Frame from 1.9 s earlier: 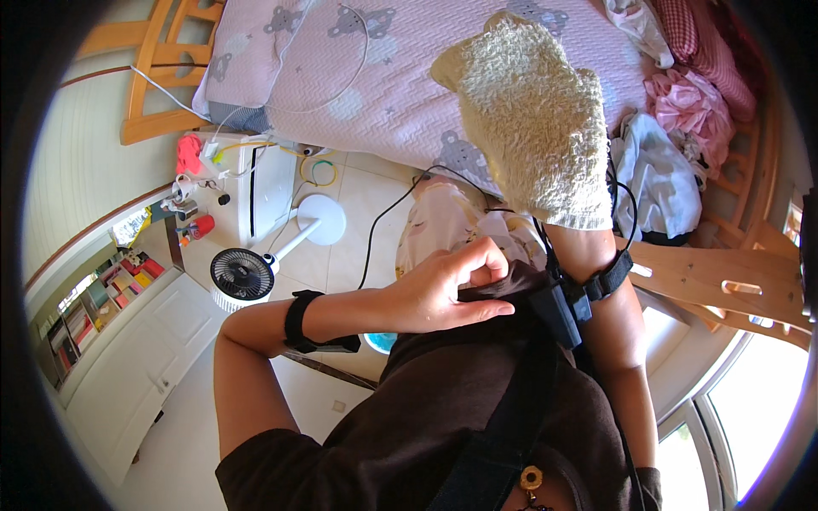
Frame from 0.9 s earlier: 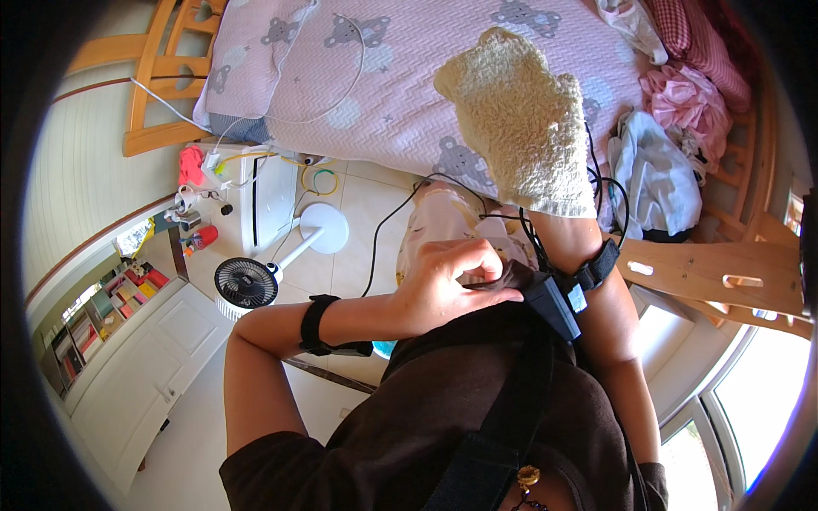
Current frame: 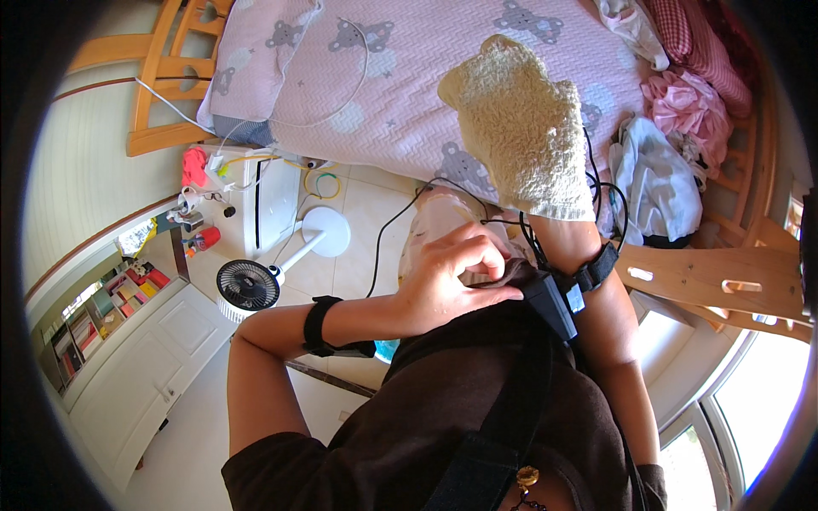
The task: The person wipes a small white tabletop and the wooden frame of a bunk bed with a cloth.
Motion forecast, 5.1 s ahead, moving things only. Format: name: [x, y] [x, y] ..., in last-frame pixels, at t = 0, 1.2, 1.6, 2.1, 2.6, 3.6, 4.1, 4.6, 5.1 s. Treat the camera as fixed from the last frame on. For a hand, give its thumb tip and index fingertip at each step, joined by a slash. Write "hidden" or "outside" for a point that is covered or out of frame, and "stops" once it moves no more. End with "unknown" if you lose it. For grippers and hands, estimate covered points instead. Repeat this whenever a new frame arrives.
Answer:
pale green terry cloth: [524, 126] [411, 104] [368, 105] [409, 110] [421, 121] [405, 125] [407, 126] [399, 124] [455, 36]
left hand: [512, 296]/[486, 276] [351, 46]/[361, 44] [377, 79]/[378, 77] [423, 79]/[418, 82] [420, 82]/[414, 93] [400, 87]/[397, 91] [402, 87]/[400, 91] [392, 86]/[390, 84] outside

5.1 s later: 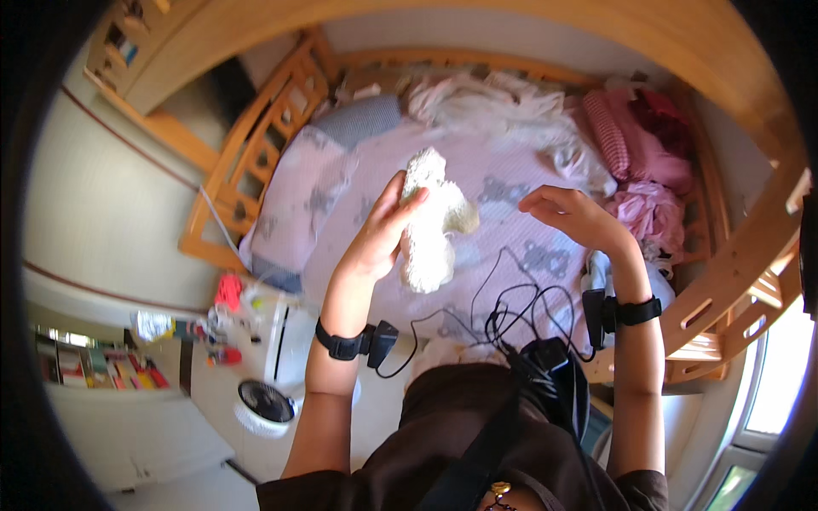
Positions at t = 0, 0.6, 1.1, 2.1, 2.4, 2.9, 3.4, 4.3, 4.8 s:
pale green terry cloth: [432, 220] [656, 187] [676, 180] hidden hidden hidden hidden hidden hidden
left hand: [425, 191]/[426, 169] [731, 140]/[708, 95] [720, 133]/[691, 67] unknown
right hand: [535, 212]/[528, 208] [588, 171]/[586, 153] [678, 207]/[666, 182] unknown

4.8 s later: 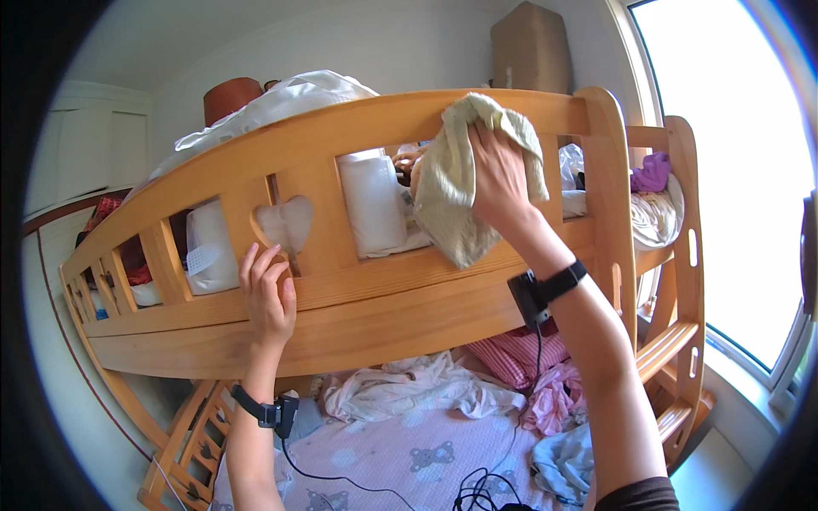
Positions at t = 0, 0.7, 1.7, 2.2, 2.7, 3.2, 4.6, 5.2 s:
pale green terry cloth: [465, 169] [480, 170] [544, 159] [540, 144] [545, 164] [541, 149] [489, 230] [519, 263]
right hand: [450, 174]/[459, 128] [474, 165]/[484, 125] [541, 162]/[542, 114] [543, 145]/[541, 104] [550, 151]/[548, 111] [545, 141]/[544, 104] [470, 239]/[477, 202] [509, 250]/[522, 222]

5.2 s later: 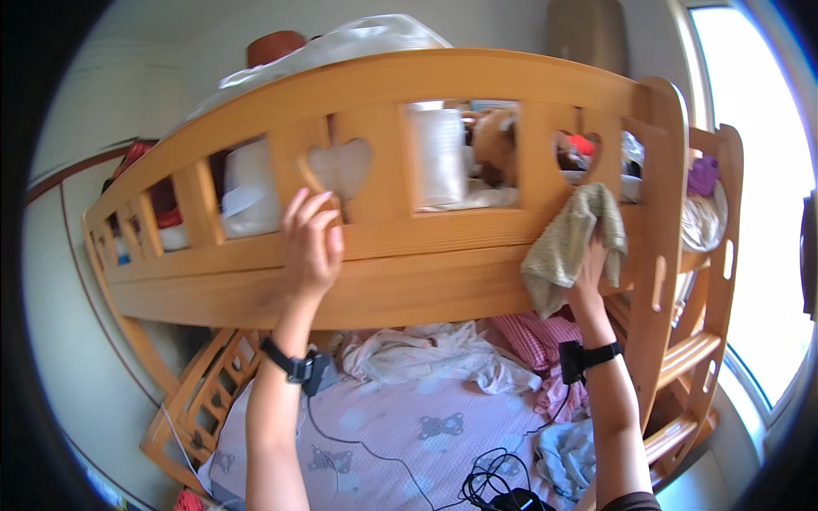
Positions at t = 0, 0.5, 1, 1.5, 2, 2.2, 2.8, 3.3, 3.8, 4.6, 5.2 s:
pale green terry cloth: [573, 240] [384, 141] [348, 167] [338, 218] [325, 131] [364, 123] [614, 123] [645, 173] [619, 236] [332, 181] [398, 135]
left hand: [338, 225]/[336, 210] [274, 246]/[272, 232] [258, 258]/[250, 246] [258, 261]/[251, 248] [251, 260]/[246, 249] [249, 261]/[245, 250] [238, 263]/[235, 250] [239, 263]/[234, 251] [242, 261]/[238, 249] stops
right hand: [565, 225]/[580, 200] [367, 141]/[380, 113] [329, 176]/[335, 136] [314, 215]/[327, 183] [301, 126]/[313, 93] [365, 118]/[375, 103] [598, 114]/[609, 97] [639, 164]/[642, 144] [606, 231]/[615, 209] [316, 197]/[319, 164] [364, 152]/[375, 102]

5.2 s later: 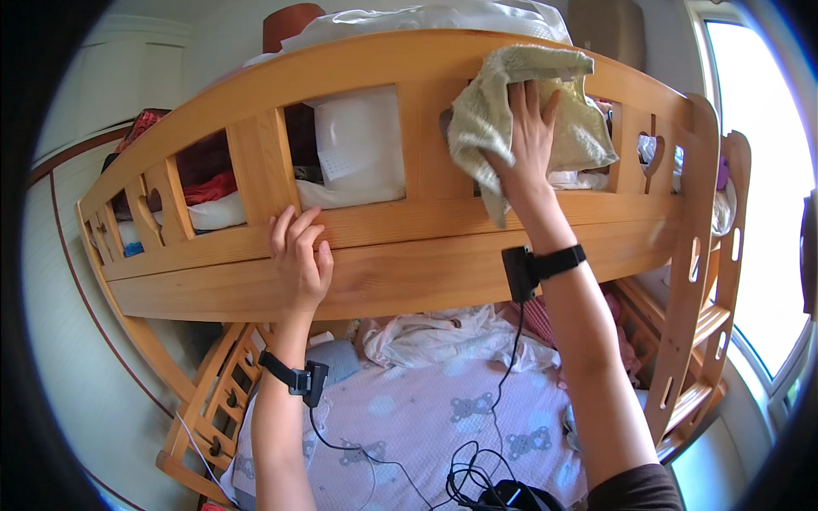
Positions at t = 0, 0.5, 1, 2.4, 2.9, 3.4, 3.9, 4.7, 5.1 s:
pale green terry cloth: [518, 115] [532, 220] [607, 186] [663, 237] [531, 249] [357, 274] [577, 240] [654, 237] [412, 269]
left hand: [322, 241]/[319, 227] [311, 241]/[308, 229] [307, 242]/[304, 228] [295, 235]/[285, 214] [296, 248]/[288, 222] [285, 257]/[283, 224] [270, 253]/[266, 223] [273, 252]/[268, 219] [287, 257]/[287, 224]
right hand: [475, 126]/[497, 79] [522, 215]/[533, 180] [591, 181]/[609, 149] [663, 252]/[655, 244] [515, 246]/[528, 220] [334, 279]/[336, 234] [563, 236]/[573, 206] [640, 227]/[635, 218] [378, 272]/[389, 225]

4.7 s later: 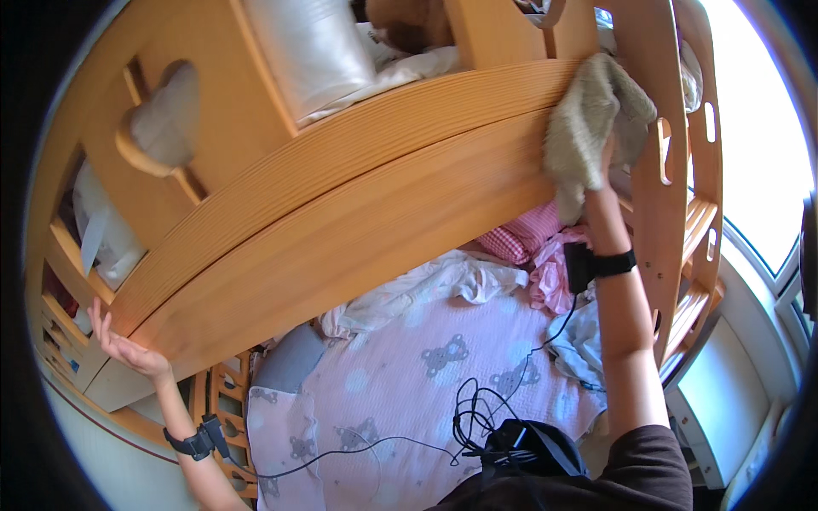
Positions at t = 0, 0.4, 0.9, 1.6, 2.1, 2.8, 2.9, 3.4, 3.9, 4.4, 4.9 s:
pale green terry cloth: [593, 125] [227, 301] [274, 266] [607, 122] [602, 129] [604, 118] [600, 141] [600, 121] [544, 140] [208, 307] [336, 217]
right hand: [567, 115]/[557, 103] [198, 319]/[182, 263] [245, 281]/[232, 220] [595, 111]/[593, 95] [596, 123]/[594, 109] [593, 107]/[588, 96] [591, 130]/[587, 120] [589, 116]/[585, 104] [525, 129]/[536, 100] [189, 324]/[171, 270] [304, 232]/[298, 169]

